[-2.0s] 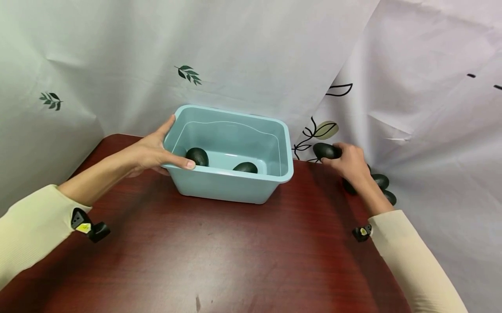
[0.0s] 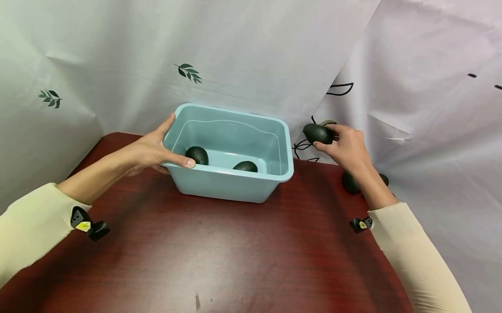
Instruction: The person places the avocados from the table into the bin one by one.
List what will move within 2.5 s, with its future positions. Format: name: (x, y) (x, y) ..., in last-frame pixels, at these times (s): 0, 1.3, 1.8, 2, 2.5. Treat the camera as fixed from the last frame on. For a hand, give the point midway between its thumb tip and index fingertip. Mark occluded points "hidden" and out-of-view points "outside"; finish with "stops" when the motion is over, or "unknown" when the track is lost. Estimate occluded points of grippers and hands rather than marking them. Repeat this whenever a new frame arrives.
dark green avocado: (318, 134) (313, 126) (309, 124) (307, 124) (303, 122)
right hand: (319, 135) (314, 126) (311, 124) (309, 124) (305, 122)

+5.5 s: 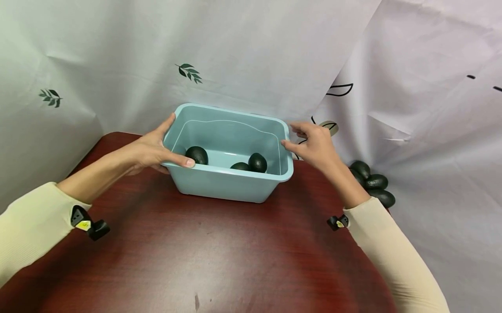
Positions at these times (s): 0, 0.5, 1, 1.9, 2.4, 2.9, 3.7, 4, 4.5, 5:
right hand: (283, 134) (293, 135) (302, 139) (314, 149) (320, 154) (328, 158) (341, 163) (345, 166) (352, 172) (357, 175)

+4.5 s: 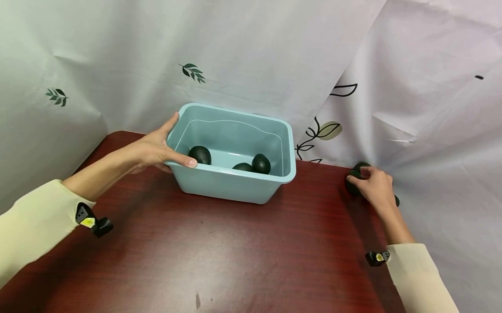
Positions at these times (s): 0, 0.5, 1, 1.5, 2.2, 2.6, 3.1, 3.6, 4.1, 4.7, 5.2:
dark green avocado: (355, 183) (354, 182) (350, 181) (350, 180) (350, 180) (349, 179) (349, 179) (349, 175) (350, 170) (348, 164) (344, 161)
right hand: (355, 173) (360, 177) (356, 180) (354, 182) (354, 182) (352, 181) (353, 180) (353, 178) (353, 172) (351, 167) (346, 163)

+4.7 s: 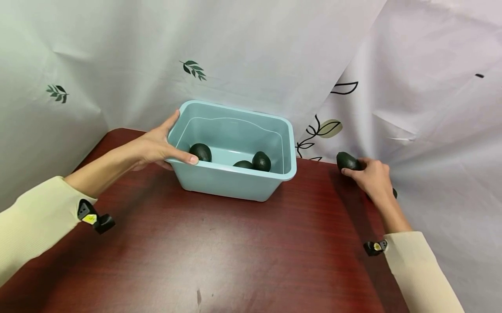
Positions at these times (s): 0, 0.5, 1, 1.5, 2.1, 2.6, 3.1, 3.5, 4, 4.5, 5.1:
dark green avocado: (348, 163) (344, 159) (341, 155) (336, 150) (330, 145) (327, 140) (322, 136) (318, 131) (311, 126) (308, 124) (305, 121)
right hand: (351, 165) (346, 161) (341, 156) (335, 152) (328, 148) (325, 143) (322, 138) (316, 133) (312, 128) (309, 125) (304, 121)

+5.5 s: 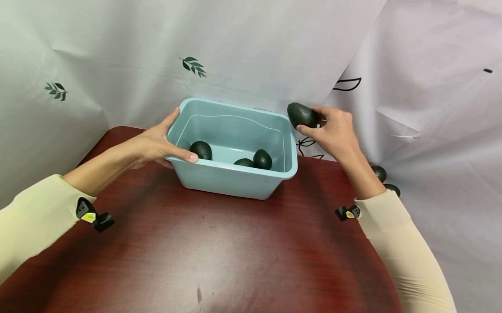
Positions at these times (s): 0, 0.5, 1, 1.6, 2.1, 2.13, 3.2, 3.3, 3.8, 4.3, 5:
dark green avocado: (303, 116) (296, 115) (284, 116) (276, 121) (266, 154) stops
right hand: (302, 119) (295, 117) (283, 118) (276, 123) (278, 124) (279, 124) (289, 127) (291, 127) (294, 131) (302, 133) (315, 140)

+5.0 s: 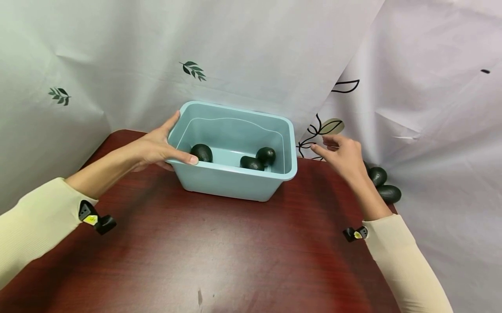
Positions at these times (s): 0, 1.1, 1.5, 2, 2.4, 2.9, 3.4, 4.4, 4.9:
right hand: (315, 141) (325, 150) (330, 150) (333, 151) (336, 154) (342, 155) (349, 157) (363, 163) (363, 163)

